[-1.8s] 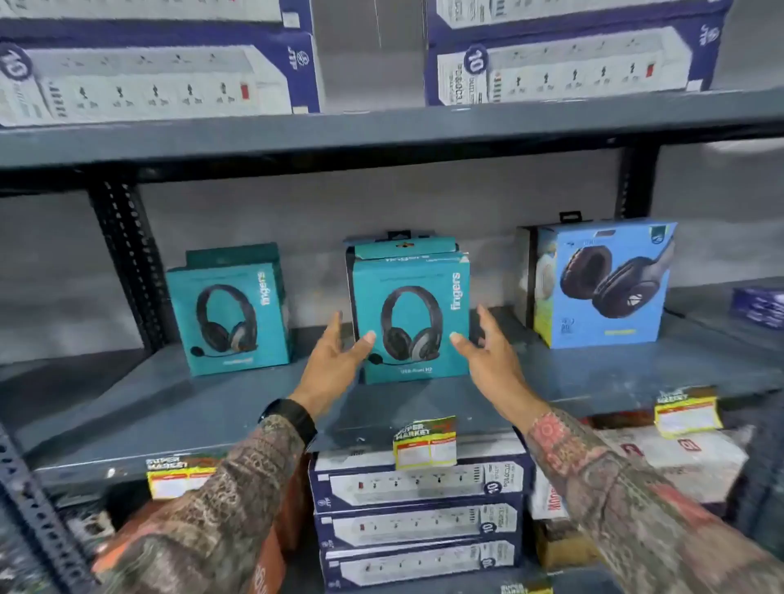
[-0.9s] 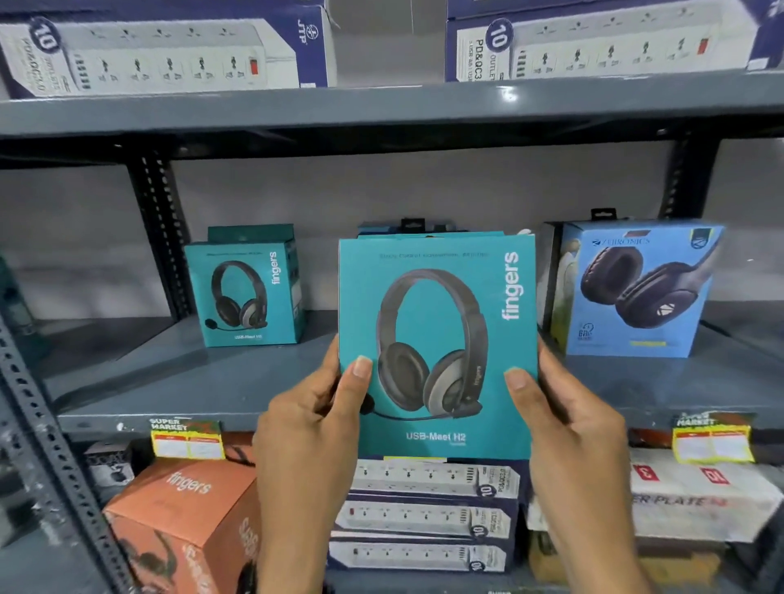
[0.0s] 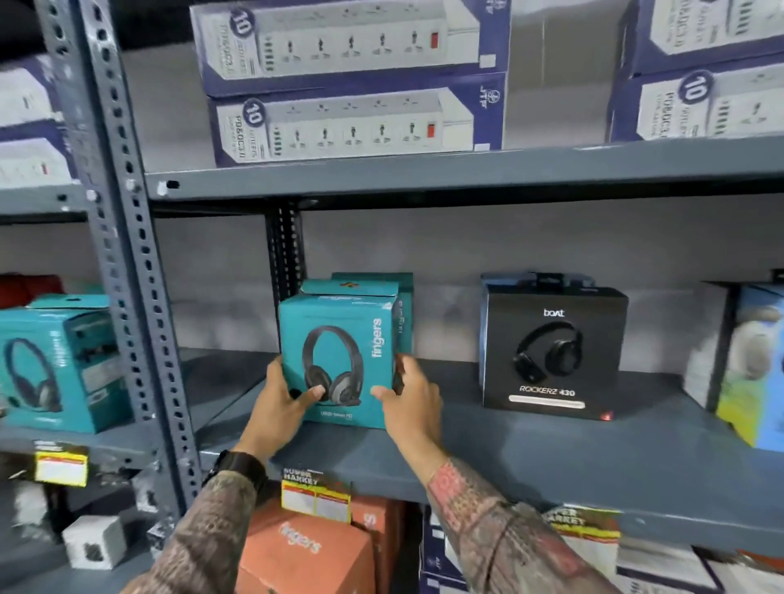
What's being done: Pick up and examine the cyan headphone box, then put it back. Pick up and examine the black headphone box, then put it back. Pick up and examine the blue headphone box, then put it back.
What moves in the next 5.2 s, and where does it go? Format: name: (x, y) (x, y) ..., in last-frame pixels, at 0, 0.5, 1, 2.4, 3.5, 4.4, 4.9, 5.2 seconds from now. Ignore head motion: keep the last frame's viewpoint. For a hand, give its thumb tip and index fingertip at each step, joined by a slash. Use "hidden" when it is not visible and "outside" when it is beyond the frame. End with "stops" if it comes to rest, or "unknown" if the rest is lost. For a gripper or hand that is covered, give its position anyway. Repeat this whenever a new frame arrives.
black boAt headphone box: (552, 349) (552, 349) (530, 348) (639, 404) (434, 378) (337, 383) stops
blue Zebronics headphone box: (757, 365) (757, 365) (757, 365) (757, 365) (757, 365) (757, 365) outside outside
left hand: (318, 390)/(293, 359) (316, 376)/(290, 349) (529, 344)/(475, 317) (644, 426)/(618, 386) (426, 422)/(410, 378) (551, 402)/(553, 379) outside/(727, 355) outside/(755, 360)
right hand: (375, 389)/(387, 363) (462, 374)/(482, 333) (626, 376)/(643, 347) outside (545, 414)/(551, 371) (727, 388)/(734, 347) outside outside

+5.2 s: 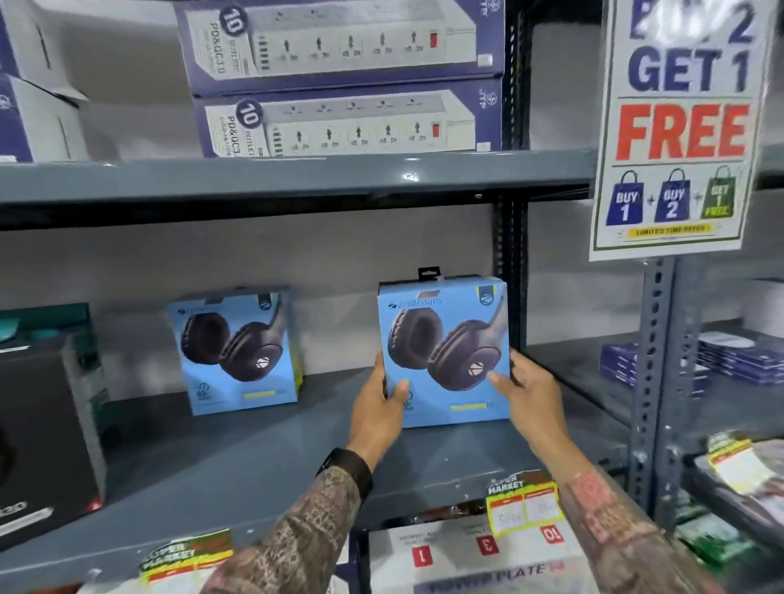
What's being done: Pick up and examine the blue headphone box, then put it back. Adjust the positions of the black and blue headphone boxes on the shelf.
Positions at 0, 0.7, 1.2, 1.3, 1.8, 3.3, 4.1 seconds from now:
black boAt headphone box: (39, 441) (39, 441) (39, 441) (39, 441) (39, 441) (456, 356) (435, 351)
blue Zebronics headphone box: (446, 353) (290, 406) (220, 372) stops
left hand: (402, 382)/(389, 348) (221, 446)/(233, 381) (173, 390)/(175, 370) (175, 385)/(176, 366) (167, 438)/(152, 403) (400, 378)/(378, 345) (373, 322)/(401, 328)
right hand: (490, 376)/(488, 350) (403, 451)/(414, 380) (273, 401)/(280, 399) (269, 398)/(275, 396) (278, 386)/(283, 367) (504, 391)/(510, 353) (503, 312)/(484, 337)

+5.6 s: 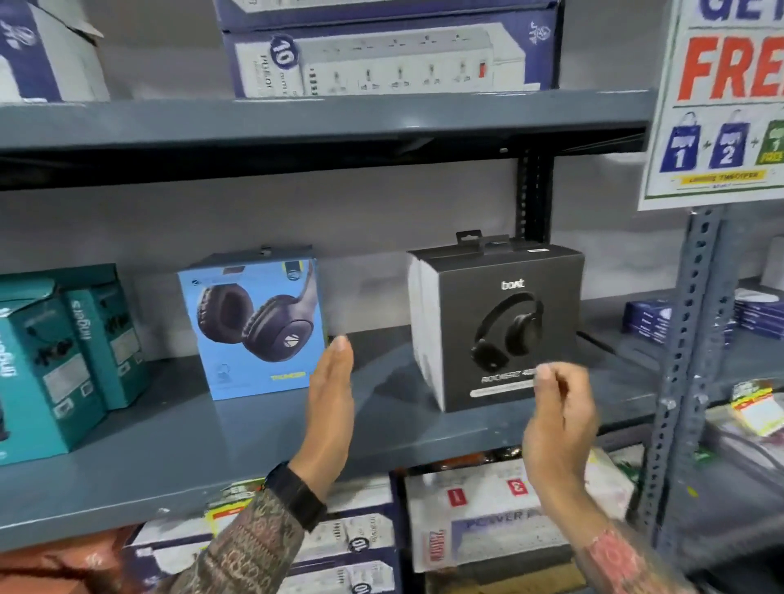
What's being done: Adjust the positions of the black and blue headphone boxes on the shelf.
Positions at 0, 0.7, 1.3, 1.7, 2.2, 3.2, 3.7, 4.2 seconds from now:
cyan Fingers headphone box: (37, 374) (37, 374) (37, 374) (37, 374) (37, 374) (135, 365) (133, 371) (114, 383)
cyan Fingers headphone box: (104, 333) (104, 333) (104, 333) (104, 333) (104, 333) (42, 273) (32, 276) (8, 282)
blue Zebronics headphone box: (254, 326) (257, 327) (254, 343) (246, 367) (234, 368) stops
blue Zebronics headphone box: (255, 254) (222, 249) (225, 259) (228, 268) (142, 343) stops
left hand: (342, 340)/(341, 331) (157, 304)/(232, 315) (153, 325)/(223, 332) (130, 350)/(207, 351) (83, 388)/(137, 386) outside outside outside
right hand: (542, 370)/(531, 376) (325, 284)/(284, 306) (319, 312)/(292, 333) (323, 326)/(301, 344) (332, 380)/(315, 391) (8, 358)/(66, 346) (3, 380)/(28, 377) outside/(10, 389)

